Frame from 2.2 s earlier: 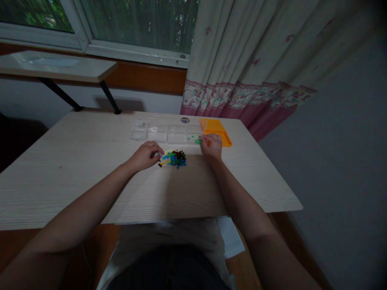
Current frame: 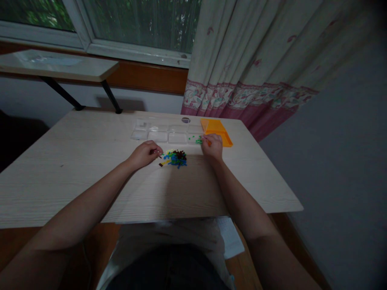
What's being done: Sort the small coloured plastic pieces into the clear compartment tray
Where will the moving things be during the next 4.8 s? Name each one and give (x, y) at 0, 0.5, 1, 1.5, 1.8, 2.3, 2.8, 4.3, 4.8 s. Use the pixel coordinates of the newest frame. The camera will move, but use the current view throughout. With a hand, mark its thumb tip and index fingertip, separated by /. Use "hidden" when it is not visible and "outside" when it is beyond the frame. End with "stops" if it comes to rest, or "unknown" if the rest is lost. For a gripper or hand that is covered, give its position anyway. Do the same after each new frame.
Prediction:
small green plastic piece: hidden hidden hidden hidden hidden hidden hidden (174, 152) (201, 140)
left hand: (160, 153)/(162, 154) (160, 152)/(162, 152) (162, 155)/(163, 155) (164, 153)/(163, 154) (162, 154)/(163, 154) (162, 156)/(164, 154) (163, 155)/(164, 154) (168, 151)/(168, 154) (167, 151)/(168, 153)
right hand: (203, 137)/(201, 138) (203, 137)/(201, 137) (202, 138)/(200, 138) (203, 138)/(200, 138) (203, 138)/(200, 138) (202, 137)/(201, 137) (203, 138)/(200, 138) (176, 153)/(175, 153) (203, 138)/(202, 139)

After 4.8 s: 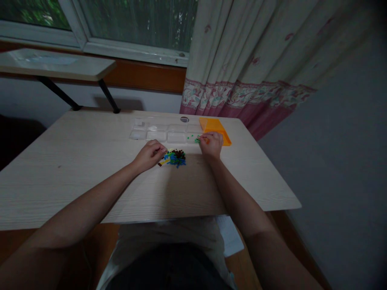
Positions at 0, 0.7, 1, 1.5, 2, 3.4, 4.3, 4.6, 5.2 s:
small green plastic piece: hidden hidden hidden hidden hidden hidden hidden (169, 155) (183, 143)
left hand: (166, 150)/(166, 153) (166, 151)/(167, 153) (166, 152)/(167, 153) (169, 163)/(172, 161) (169, 164)/(172, 162) (167, 150)/(166, 153) stops
right hand: (201, 137)/(201, 138) (201, 136)/(200, 137) (201, 136)/(199, 137) (200, 137)/(198, 137) (199, 137)/(197, 138) (179, 149)/(177, 148) (170, 156)/(170, 157) (170, 157)/(169, 158) (184, 143)/(183, 144)

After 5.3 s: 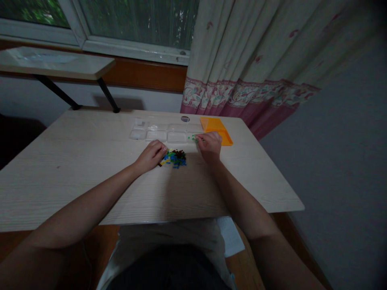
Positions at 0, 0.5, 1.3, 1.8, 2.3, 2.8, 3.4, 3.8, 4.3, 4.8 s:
small green plastic piece: hidden hidden hidden hidden hidden hidden hidden hidden (169, 153) (192, 137)
left hand: (167, 149)/(165, 154) (167, 150)/(166, 154) (171, 159)/(170, 157) (172, 165)/(171, 159) (170, 163)/(172, 161) (171, 161)/(171, 161) (166, 146)/(164, 151) (169, 147)/(167, 154) (169, 149)/(166, 155) (165, 146)/(169, 148)
right hand: (197, 136)/(196, 137) (202, 136)/(201, 137) (201, 137)/(200, 137) (200, 137)/(199, 138) (198, 138)/(197, 138) (198, 138)/(196, 139) (171, 154)/(169, 149) (172, 153)/(169, 152) (172, 155)/(170, 153) (194, 139)/(194, 139)

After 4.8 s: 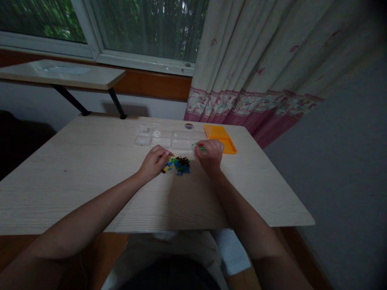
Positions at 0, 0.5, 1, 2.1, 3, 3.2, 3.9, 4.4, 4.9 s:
small green plastic piece: (196, 144) (208, 144) hidden hidden hidden hidden hidden hidden hidden
left hand: (169, 153)/(173, 155) (167, 152)/(171, 153) (168, 153)/(171, 155) (169, 163)/(172, 161) (172, 165)/(171, 161) (173, 166)/(171, 161) (173, 165)/(173, 159) (173, 162)/(172, 161) (173, 158)/(172, 159)
right hand: (198, 146)/(198, 146) (210, 143)/(210, 143) (210, 143)/(209, 142) (206, 144)/(204, 144) (204, 144)/(204, 145) (204, 144)/(203, 145) (204, 144)/(202, 145) (203, 144)/(201, 145) (186, 155)/(185, 154)

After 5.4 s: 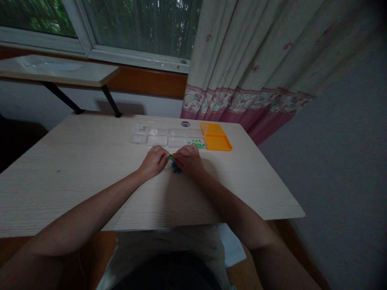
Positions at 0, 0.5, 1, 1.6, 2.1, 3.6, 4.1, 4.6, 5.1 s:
small green plastic piece: (171, 157) (204, 139) (201, 140) hidden hidden hidden hidden hidden hidden
left hand: (169, 155)/(168, 158) (168, 154)/(168, 157) (170, 158)/(169, 158) (172, 169)/(174, 165) (173, 169)/(173, 165) (168, 153)/(167, 156) (170, 154)/(170, 158) (170, 154)/(167, 159) (170, 154)/(166, 158)
right hand: (173, 160)/(172, 159) (207, 140)/(207, 140) (204, 141)/(204, 141) (204, 140)/(204, 140) (205, 139)/(204, 140) (175, 158)/(173, 153) (172, 159)/(172, 157) stops

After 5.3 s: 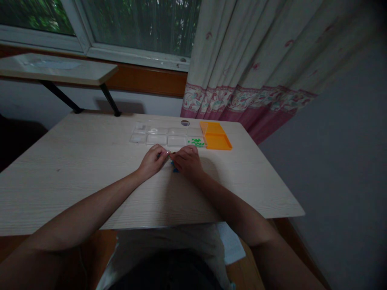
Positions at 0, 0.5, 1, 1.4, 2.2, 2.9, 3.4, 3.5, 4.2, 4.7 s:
small green plastic piece: (170, 155) (194, 140) (201, 140) hidden hidden hidden hidden hidden hidden hidden
small green plastic piece: hidden hidden hidden hidden hidden (172, 154) (172, 154) (172, 154) (172, 154) (182, 146)
left hand: (169, 152)/(167, 157) (166, 150)/(169, 153) (166, 150)/(169, 153) (166, 150)/(169, 153) (171, 161)/(173, 155) (170, 155)/(169, 155) stops
right hand: (173, 159)/(170, 158) (196, 141)/(194, 140) (204, 138)/(203, 138) (204, 139)/(202, 138) (202, 139)/(200, 139) (199, 140)/(197, 140) (175, 153)/(174, 152) (175, 154)/(172, 153) (173, 156)/(172, 156) (184, 146)/(183, 148)

